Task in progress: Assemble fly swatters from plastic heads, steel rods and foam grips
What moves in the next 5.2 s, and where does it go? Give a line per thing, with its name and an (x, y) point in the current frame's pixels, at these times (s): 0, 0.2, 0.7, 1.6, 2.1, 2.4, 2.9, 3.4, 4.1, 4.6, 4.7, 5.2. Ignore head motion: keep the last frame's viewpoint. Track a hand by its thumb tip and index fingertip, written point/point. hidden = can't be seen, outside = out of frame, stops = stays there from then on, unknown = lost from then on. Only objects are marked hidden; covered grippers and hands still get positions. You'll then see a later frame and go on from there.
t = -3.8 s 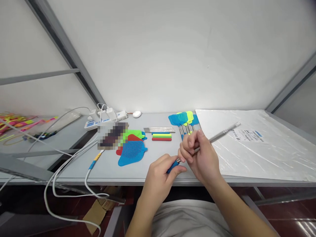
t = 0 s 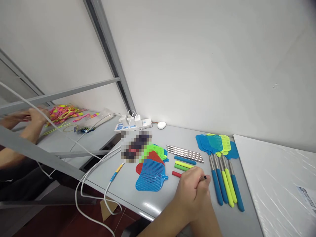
telescopic steel rod: (204, 178) (202, 183) (162, 193) (178, 191) (177, 197) (178, 201) (178, 203) (180, 198) (175, 200) (179, 200) (180, 201) (180, 204)
blue foam grip: hidden hidden (183, 196) (204, 202) (204, 205) (193, 205) (193, 206) (195, 204) (194, 214) (197, 215) (198, 216) (197, 219)
blue plastic swatter head: (151, 175) (151, 175) (151, 175) (154, 175) (152, 173) (151, 171) (152, 177) (145, 168) (144, 178) (145, 178) (145, 179) (144, 182)
left hand: (207, 178)/(201, 191) (206, 184)/(204, 194) (163, 195)/(168, 195) (157, 191)/(152, 168) (155, 188)/(155, 173) (149, 187)/(155, 176) (155, 189)/(152, 171) (143, 189)/(151, 176) (143, 197)/(150, 199) (146, 197)/(153, 202) (147, 198)/(154, 204) (148, 206)/(155, 212)
right hand: (185, 189)/(179, 182) (185, 189)/(179, 184) (184, 199)/(182, 196) (185, 206)/(182, 191) (185, 206)/(183, 198) (185, 203)/(185, 203) (186, 204)/(186, 204) (188, 203)/(189, 202) (186, 213)/(184, 209) (188, 212)/(186, 209) (188, 212)/(186, 210) (189, 214)/(187, 214)

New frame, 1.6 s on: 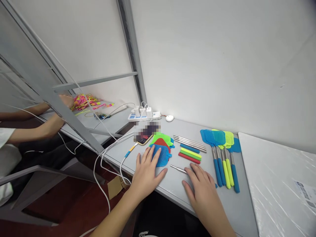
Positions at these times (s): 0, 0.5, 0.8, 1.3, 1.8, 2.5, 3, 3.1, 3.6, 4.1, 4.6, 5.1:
telescopic steel rod: (181, 170) (180, 174) (181, 178) (181, 178) (183, 174) (179, 173) (182, 174) (183, 175) (183, 176) (215, 180) (238, 198) (203, 202)
blue foam grip: (203, 180) (203, 182) (193, 182) (193, 182) (195, 180) (194, 185) (197, 185) (197, 186) (197, 188) (237, 200) (263, 224) hidden
blue plastic swatter head: (161, 155) (160, 154) (159, 152) (159, 158) (153, 149) (153, 155) (155, 155) (155, 156) (154, 157) (179, 149) (195, 156) (168, 170)
left hand: (163, 167)/(160, 149) (162, 165)/(162, 153) (157, 163)/(162, 155) (162, 166)/(160, 151) (152, 164)/(159, 154) (152, 168)/(159, 168) (156, 167)/(162, 170) (156, 168)/(162, 172) (157, 173)/(163, 176) (193, 200)/(203, 201) (197, 170)/(208, 167) (179, 182)/(185, 178)
right hand: (186, 181)/(185, 170) (187, 181)/(185, 176) (187, 179)/(186, 180) (187, 180)/(187, 180) (189, 178)/(190, 178) (187, 182)/(185, 181) (189, 182)/(187, 181) (189, 182)/(188, 182) (190, 183)/(188, 184) (222, 191)/(224, 193) (247, 214)/(244, 208) (211, 216)/(204, 206)

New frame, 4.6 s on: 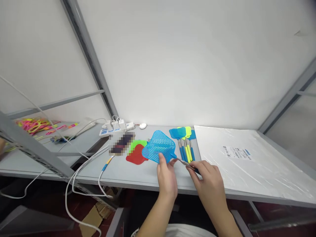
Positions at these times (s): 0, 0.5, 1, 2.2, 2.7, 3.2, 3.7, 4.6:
telescopic steel rod: (186, 163) (168, 175) (164, 174) (171, 178) (167, 177) (171, 180) (162, 179) (149, 176)
blue foam grip: (197, 170) hidden hidden hidden hidden (223, 197) (233, 198) (230, 195)
blue plastic swatter head: (159, 147) (142, 163) (139, 161) (144, 164) (121, 164) (127, 167) (78, 167) (54, 164)
left hand: (161, 155)/(169, 152) (151, 168)/(156, 165) (151, 168)/(155, 165) (162, 171)/(165, 172) (141, 169)/(146, 167) (160, 175)/(167, 176) (116, 169)/(125, 171) (161, 177)/(169, 180)
right hand: (190, 169)/(189, 167) (173, 179)/(170, 177) (167, 180)/(165, 178) (172, 180)/(179, 188) (176, 182)/(180, 187) (174, 183)/(181, 188) (183, 187)/(193, 192) (185, 186)/(193, 188)

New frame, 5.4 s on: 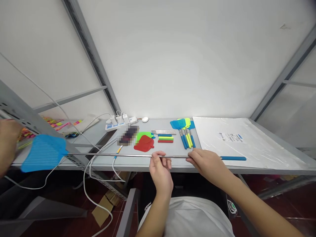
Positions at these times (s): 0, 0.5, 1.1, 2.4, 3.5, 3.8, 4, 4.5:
telescopic steel rod: (146, 156) (136, 157) (144, 148) (182, 127) (199, 125) (193, 127) (188, 127) (193, 130)
blue foam grip: (234, 158) (232, 155) (231, 146) hidden (236, 121) (229, 123) (225, 124) (227, 126)
blue plastic swatter head: (45, 153) (24, 153) (67, 138) (130, 128) (154, 126) (149, 127) (141, 127) (156, 130)
left hand: (151, 153)/(161, 155) (148, 154)/(158, 156) (151, 144)/(160, 146) (139, 124)/(146, 123) (165, 120)/(173, 122) (154, 123)/(157, 124) (147, 125)/(150, 125) (163, 126)/(170, 127)
right hand: (189, 159)/(193, 161) (198, 156)/(200, 157) (213, 146)/(212, 148) (205, 132)/(210, 132) (203, 131)/(206, 130) (201, 133)/(201, 131) (202, 132)/(204, 131) (197, 134)/(199, 134)

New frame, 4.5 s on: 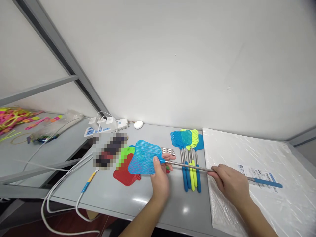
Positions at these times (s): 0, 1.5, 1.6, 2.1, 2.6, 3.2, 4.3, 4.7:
telescopic steel rod: (204, 170) (177, 173) (184, 169) (197, 151) (196, 154) stops
blue foam grip: (268, 183) (186, 203) (193, 203) (199, 182) (198, 183) (195, 174) (197, 180) (197, 180)
blue plastic swatter head: (145, 158) (165, 143) (173, 139) (192, 132) (195, 139) (196, 137) stops
left hand: (157, 156)/(168, 156) (169, 152)/(182, 160) (178, 151)/(187, 161) (190, 170)/(194, 173) (190, 171)/(193, 172) (189, 171)/(190, 172) (180, 178)/(184, 178) (176, 178)/(180, 179)
right hand: (208, 173)/(211, 171) (179, 182)/(180, 194) (184, 177)/(187, 191) (198, 155)/(197, 149) (195, 160)/(195, 157) (193, 161)/(194, 156) (197, 161)/(195, 157) (196, 168)/(192, 160)

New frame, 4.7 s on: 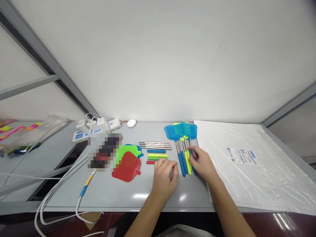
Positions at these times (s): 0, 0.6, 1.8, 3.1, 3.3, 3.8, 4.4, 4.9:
red foam grip: (153, 162) (160, 163) (161, 171) (169, 170) (177, 190) (162, 196) (159, 213) (160, 192)
telescopic steel rod: hidden hidden (155, 147) (234, 201) (245, 221) outside outside (198, 206)
left hand: (175, 167)/(179, 166) (159, 171)/(163, 165) (156, 177)/(156, 173) (176, 193)/(174, 186) (189, 226)/(190, 217) (172, 233)/(176, 217) outside (160, 209)/(165, 198)
right hand: (192, 156)/(188, 150) (172, 152)/(170, 151) (144, 144)/(147, 143) (265, 193)/(251, 198) (289, 214)/(271, 225) outside outside (227, 195)/(225, 216)

